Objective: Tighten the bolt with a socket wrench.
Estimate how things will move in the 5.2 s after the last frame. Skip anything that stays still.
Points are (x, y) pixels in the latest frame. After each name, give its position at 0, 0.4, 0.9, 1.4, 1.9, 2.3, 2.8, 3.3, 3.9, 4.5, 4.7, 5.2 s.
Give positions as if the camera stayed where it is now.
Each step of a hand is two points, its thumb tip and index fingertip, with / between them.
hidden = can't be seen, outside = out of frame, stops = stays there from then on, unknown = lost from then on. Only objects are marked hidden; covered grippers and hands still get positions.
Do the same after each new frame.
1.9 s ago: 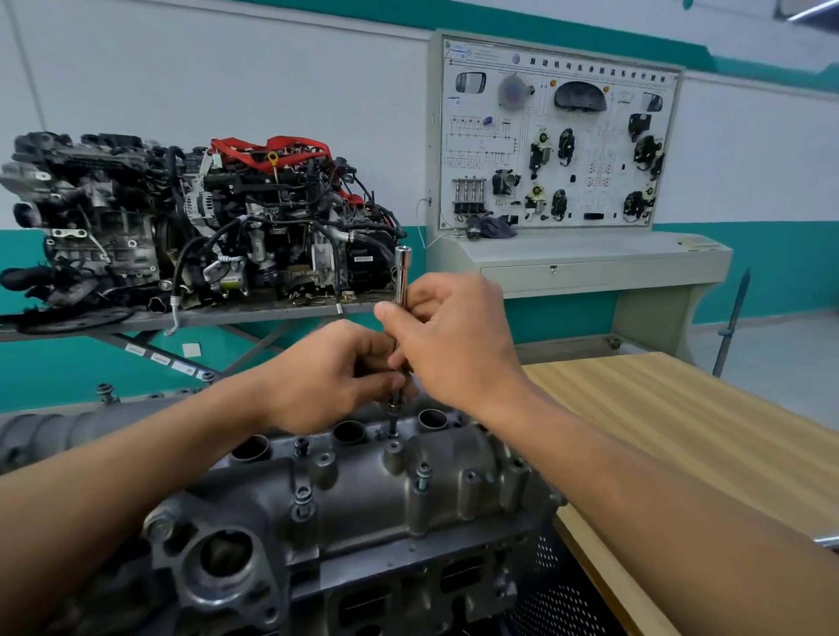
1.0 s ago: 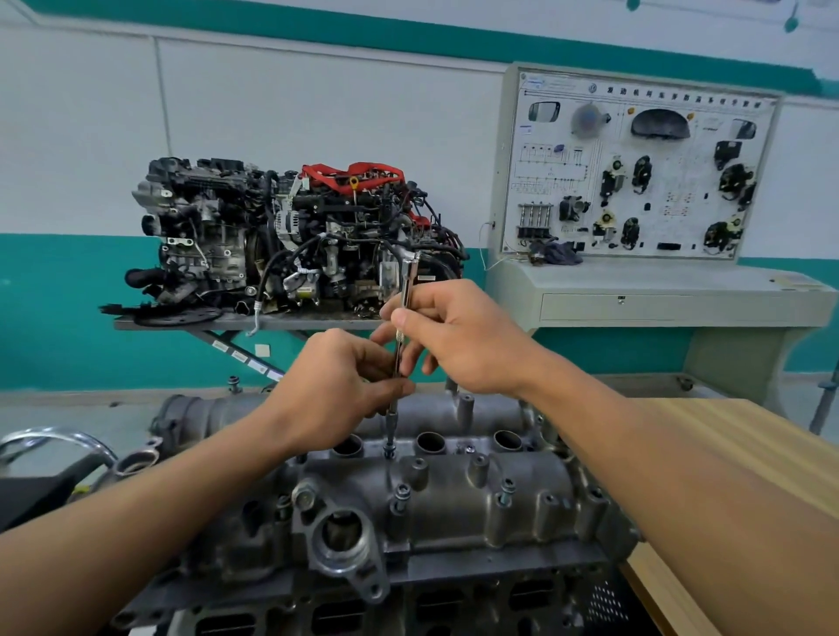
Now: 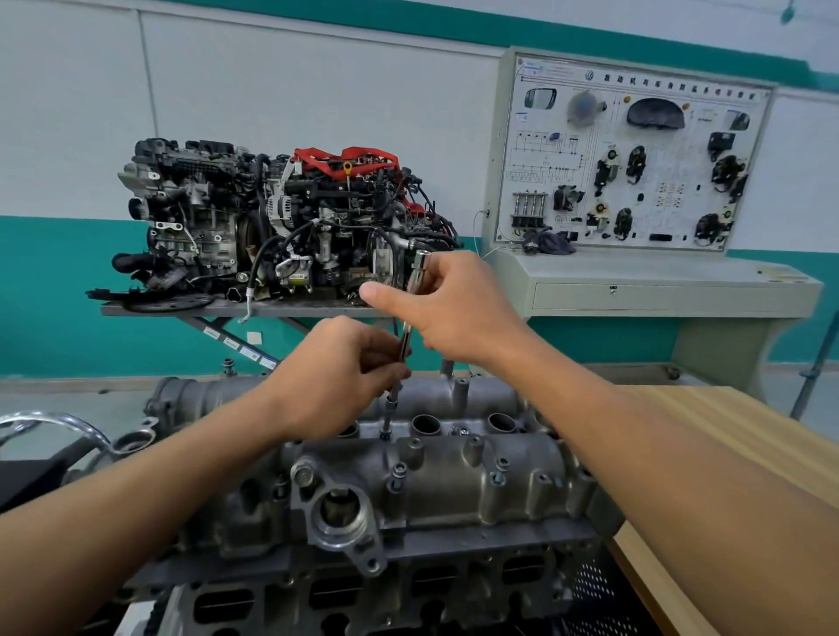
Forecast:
chrome socket extension bar: (408, 324) (394, 326) (390, 328) (393, 330) (392, 330) (385, 330) (325, 321) (328, 334) (347, 314) (304, 300) (298, 316) (301, 314)
small bit socket: (389, 409) (389, 412) (386, 413) (388, 414) (388, 414) (390, 413) (318, 416) hidden hidden (304, 394) (301, 400) (293, 413)
left hand: (402, 367)/(410, 363) (405, 371)/(405, 373) (395, 389)/(412, 368) (414, 383)/(401, 382) (400, 383)/(408, 386) (395, 385)/(408, 388) (341, 373)/(332, 382) (345, 424)/(337, 418) (345, 379)/(348, 389) (317, 366)/(313, 373) (310, 379)/(304, 387) (307, 373)/(303, 381)
right hand: (369, 288)/(419, 310) (362, 300)/(391, 303) (369, 311)/(378, 316) (378, 306)/(400, 319) (391, 307)/(399, 328) (375, 303)/(394, 328) (329, 287)/(314, 308) (329, 292)/(309, 308) (346, 278)/(324, 279) (304, 270)/(283, 279) (294, 288)/(275, 296) (301, 286)/(281, 290)

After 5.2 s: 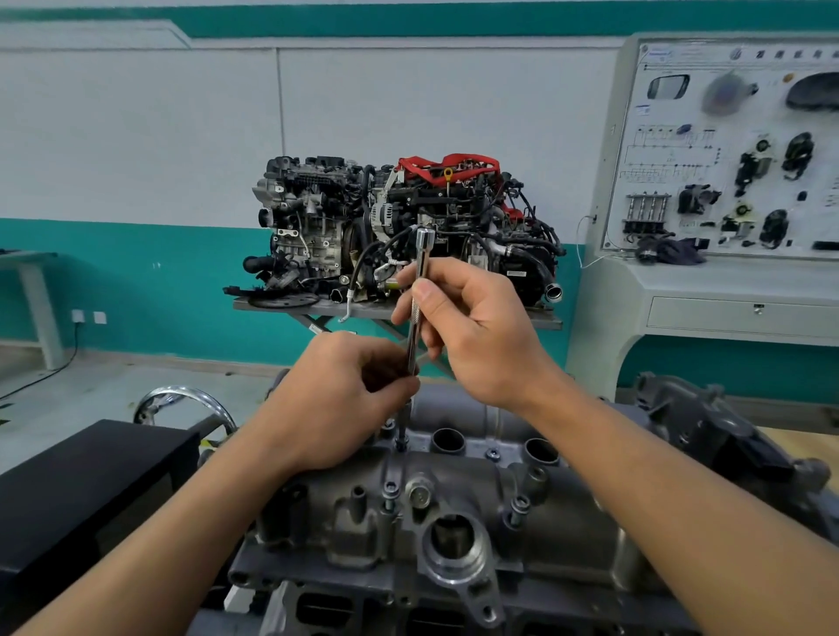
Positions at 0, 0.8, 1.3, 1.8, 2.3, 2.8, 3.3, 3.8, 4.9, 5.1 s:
chrome socket extension bar: (416, 315) (412, 320) (413, 323) (411, 322) (408, 324) (410, 327) (411, 327) (396, 283) (310, 305) (314, 306)
small bit socket: (402, 420) (405, 420) (406, 421) (404, 422) (404, 422) (404, 423) (404, 423) (386, 395) (304, 409) (303, 407)
left hand: (417, 378)/(413, 386) (419, 376)/(427, 374) (417, 370)/(430, 375) (416, 363)/(423, 380) (418, 366)/(427, 381) (429, 362)/(423, 377) (422, 354)/(428, 374) (412, 325)/(421, 325) (321, 335)/(333, 344) (334, 340)/(321, 338)
right hand: (418, 286)/(399, 289) (392, 295)/(395, 287) (401, 297)/(408, 311) (407, 296)/(397, 299) (407, 305)/(397, 307) (401, 309)/(409, 312) (402, 301)/(401, 328) (389, 250)/(379, 284) (301, 286)/(300, 307) (287, 288)/(323, 300)

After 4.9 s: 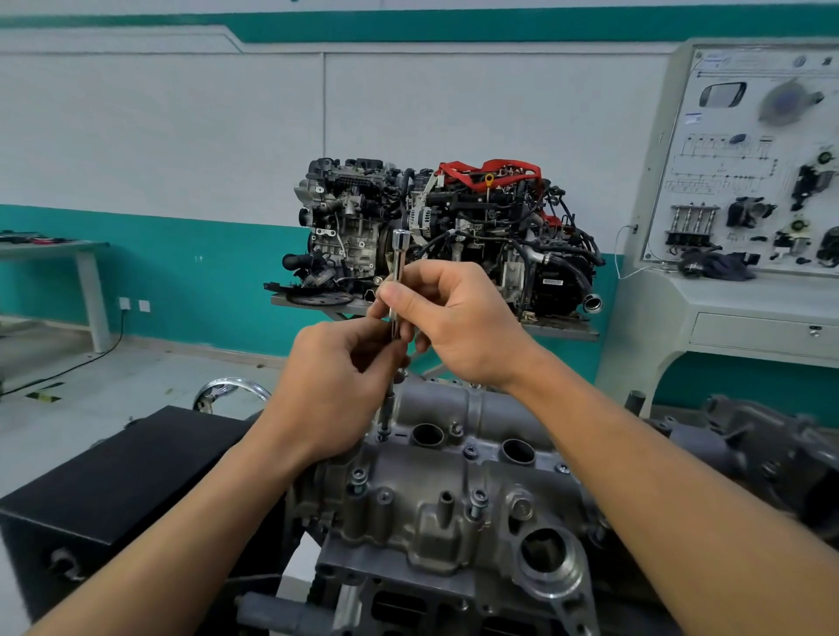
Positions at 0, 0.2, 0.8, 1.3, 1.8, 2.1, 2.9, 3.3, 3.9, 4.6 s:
chrome socket extension bar: (395, 311) (398, 313) (389, 316) (393, 317) (399, 318) (403, 321) (399, 323) (388, 323) (440, 285) outside
small bit socket: (385, 412) (385, 410) (384, 411) (385, 413) (386, 412) (386, 414) (386, 417) (384, 417) (433, 418) hidden
left hand: (402, 341)/(415, 350) (415, 346)/(404, 344) (407, 341)/(403, 355) (402, 343)/(408, 362) (400, 349)/(415, 360) (407, 354)/(406, 362) (418, 367)/(403, 386) (401, 366)/(398, 389) (465, 343)/(471, 351) (789, 401)/outside
right hand: (388, 292)/(384, 312) (374, 294)/(408, 307) (374, 301)/(390, 304) (384, 296)/(380, 305) (390, 301)/(380, 306) (378, 309)/(402, 316) (390, 307)/(395, 322) (373, 308)/(388, 327) (435, 245)/(430, 286) outside

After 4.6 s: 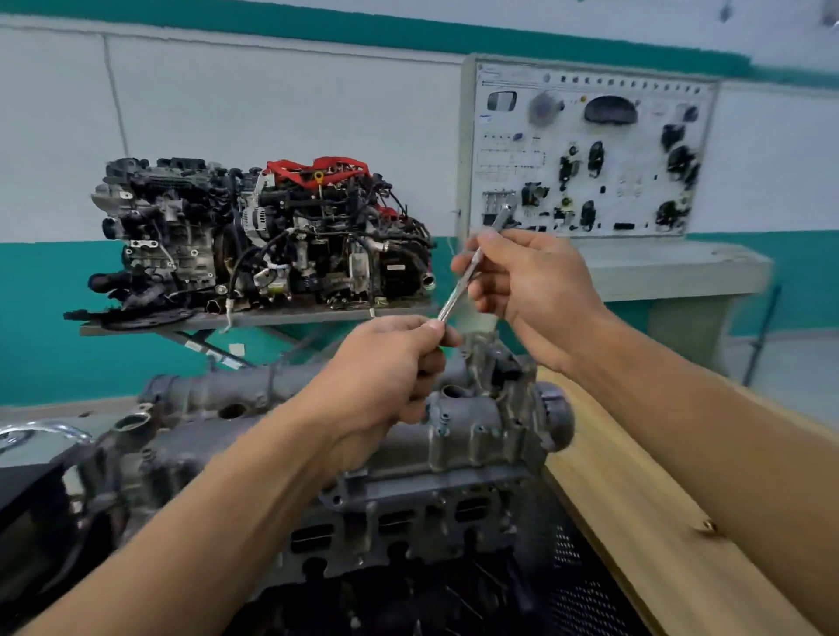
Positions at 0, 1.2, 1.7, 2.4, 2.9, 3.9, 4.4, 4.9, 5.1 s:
chrome socket extension bar: (468, 274) outside outside outside outside outside (613, 200) (498, 272) (467, 295)
short chrome socket: hidden outside outside outside (837, 505) (726, 352) (527, 283) (496, 372) (459, 392)
left hand: (437, 324)/(458, 345) outside outside outside (778, 484)/(773, 480) (708, 359)/(748, 356) (530, 300)/(537, 292) (509, 375)/(496, 380) (472, 389)/(460, 392)
right hand: (480, 233)/(467, 249) outside outside outside outside outside (638, 159)/(609, 186) (488, 241)/(480, 272) (463, 262)/(457, 290)

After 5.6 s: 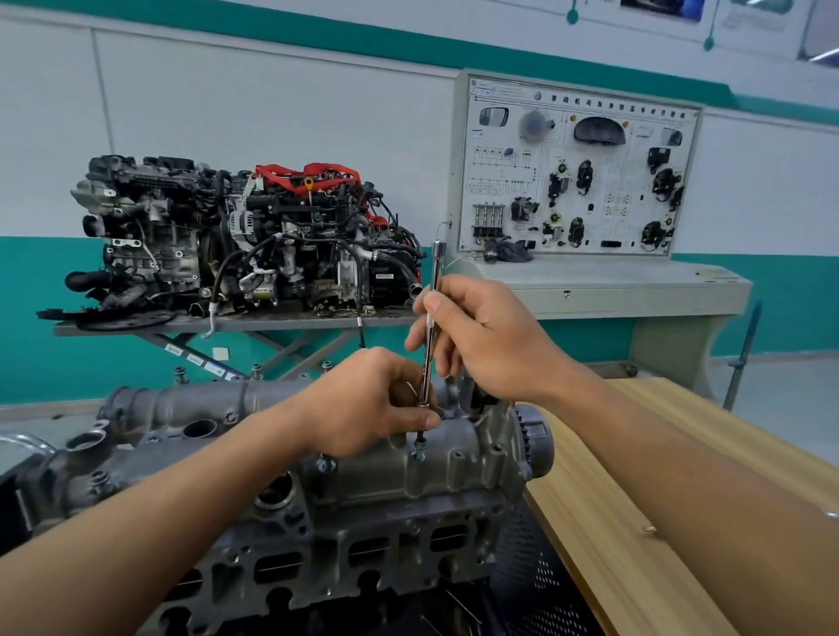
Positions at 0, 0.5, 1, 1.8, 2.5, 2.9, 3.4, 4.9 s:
chrome socket extension bar: (430, 328) (430, 335) (437, 334) (429, 332) (431, 335) (438, 337) (433, 338) (435, 344)
left hand: (440, 418)/(424, 413) (455, 401)/(426, 399) (460, 382)/(441, 386) (441, 357)/(453, 363) (456, 369)/(439, 367) (463, 369)/(440, 372) (440, 378)/(437, 377) (459, 382)/(447, 394)
right hand: (428, 297)/(420, 323) (416, 310)/(435, 332) (415, 306)/(428, 324) (416, 307)/(419, 302) (417, 311)/(439, 309) (409, 308)/(442, 321) (405, 310)/(442, 319) (408, 317)/(438, 334)

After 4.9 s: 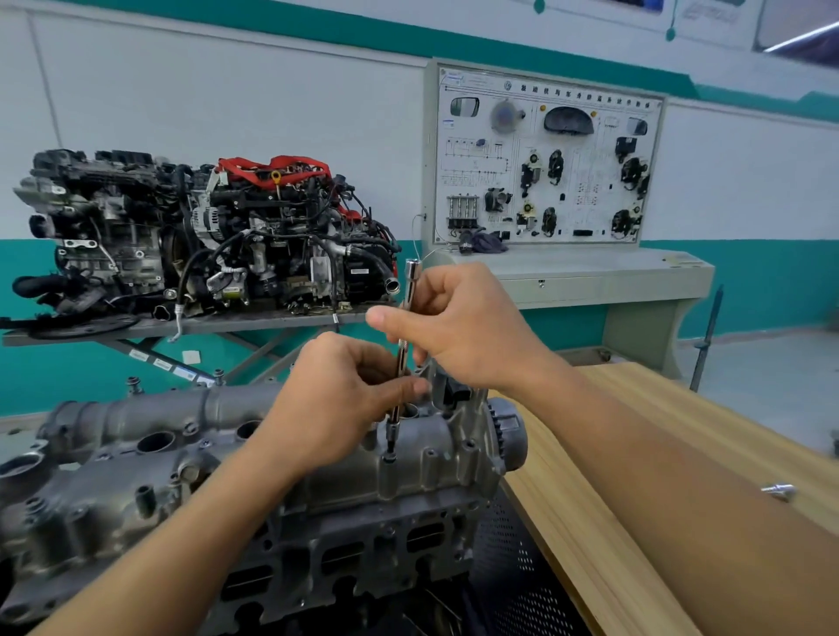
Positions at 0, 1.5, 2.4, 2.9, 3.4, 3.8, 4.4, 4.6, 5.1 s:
chrome socket extension bar: (402, 342) (393, 344) (291, 323) (274, 334) (293, 338) (278, 342) (303, 341) (290, 340) (291, 340)
short chrome socket: (392, 433) (391, 436) (287, 433) (279, 446) (287, 449) stops
left hand: (429, 380)/(417, 393) (410, 390)/(405, 410) (319, 379)/(304, 395) (303, 392)/(300, 400) (303, 402)/(294, 410) (315, 411)/(287, 418) (309, 418)/(301, 421) stops
right hand: (373, 315)/(405, 331) (365, 301)/(393, 335) (285, 302)/(274, 325) (268, 319)/(253, 337) (268, 312)/(269, 326) (251, 331)/(279, 330) (273, 321)/(277, 315) (273, 326)/(283, 343) (260, 331)/(300, 330)

